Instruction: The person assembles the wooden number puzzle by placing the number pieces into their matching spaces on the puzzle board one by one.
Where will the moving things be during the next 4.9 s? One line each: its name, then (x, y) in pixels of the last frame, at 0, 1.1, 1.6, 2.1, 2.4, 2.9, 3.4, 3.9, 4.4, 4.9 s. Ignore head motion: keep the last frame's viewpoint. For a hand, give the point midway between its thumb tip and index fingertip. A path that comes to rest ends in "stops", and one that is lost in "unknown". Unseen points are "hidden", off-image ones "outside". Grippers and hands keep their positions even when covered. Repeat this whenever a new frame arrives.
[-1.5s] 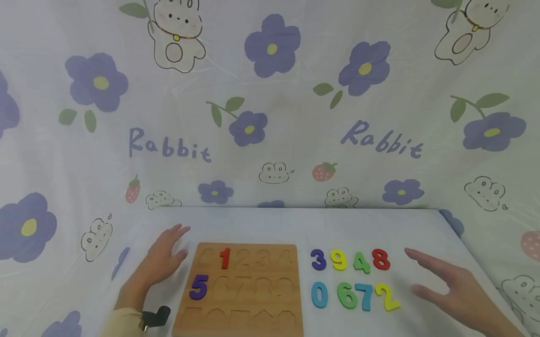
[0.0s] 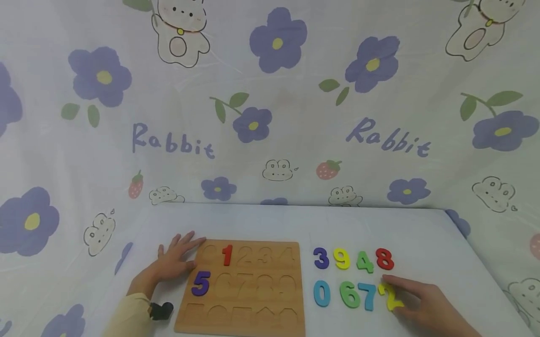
yellow number 2 piece: (391, 297) (379, 278) (335, 257) (294, 241) (270, 236) (249, 243) (246, 253) stops
right hand: (378, 283) (372, 267) (331, 245) (296, 231) (274, 227) (254, 234) (250, 242) (249, 245) (258, 242) (300, 247)

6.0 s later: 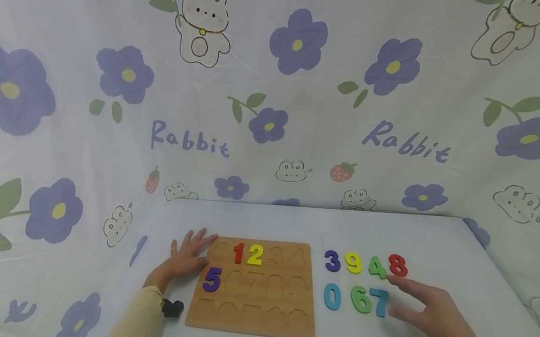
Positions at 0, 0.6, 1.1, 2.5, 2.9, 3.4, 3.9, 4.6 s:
blue number 7 piece: (381, 301) (381, 301) (381, 301) (336, 266) (308, 260) (277, 262) (261, 276) (255, 282)
right hand: (378, 279) (373, 286) (372, 287) (334, 256) (308, 250) (276, 253) (262, 264) (257, 272)

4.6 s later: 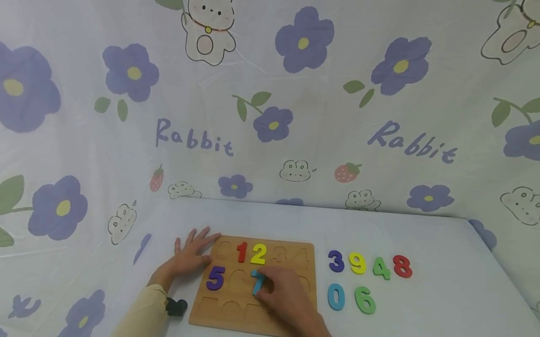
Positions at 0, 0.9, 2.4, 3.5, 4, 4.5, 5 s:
green number 6 piece: (364, 300) (364, 300) (364, 300) (365, 297) (345, 285) (303, 275) (270, 268)
right hand: (260, 272) (276, 267) (362, 283) (359, 283) (341, 272) (303, 262) (273, 256)

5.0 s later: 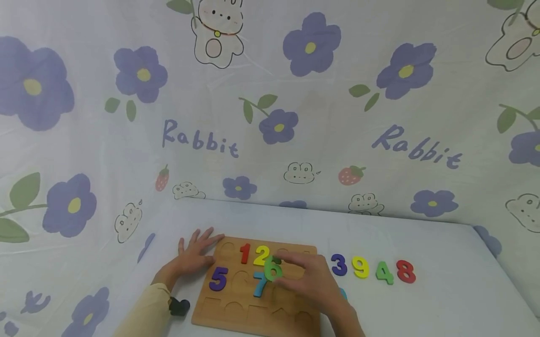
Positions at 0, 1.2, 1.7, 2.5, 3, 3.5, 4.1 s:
green number 6 piece: (273, 269) (243, 278) (240, 282) stops
right hand: (276, 257) (247, 266) (243, 270) (248, 267) (266, 266) (296, 267) (334, 274)

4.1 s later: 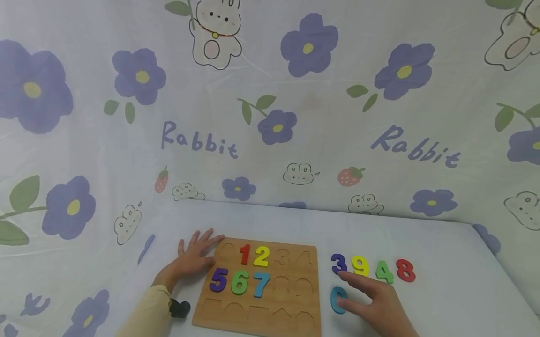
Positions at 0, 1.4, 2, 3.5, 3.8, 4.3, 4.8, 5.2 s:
blue number 0 piece: (338, 301) (338, 301) (339, 300) (313, 273) (298, 265) (266, 254) (243, 246) (234, 244)
right hand: (334, 274) (338, 285) (335, 287) (313, 261) (300, 253) (272, 244) (250, 237) (240, 235)

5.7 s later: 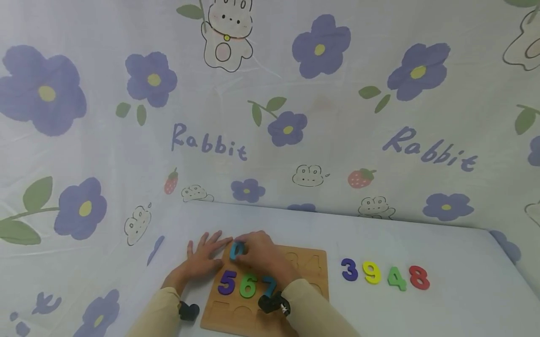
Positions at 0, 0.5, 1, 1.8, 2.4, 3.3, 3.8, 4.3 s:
right hand: (242, 242) (240, 245) (245, 243) (324, 248) (387, 251) (422, 260) (413, 265) (408, 267)

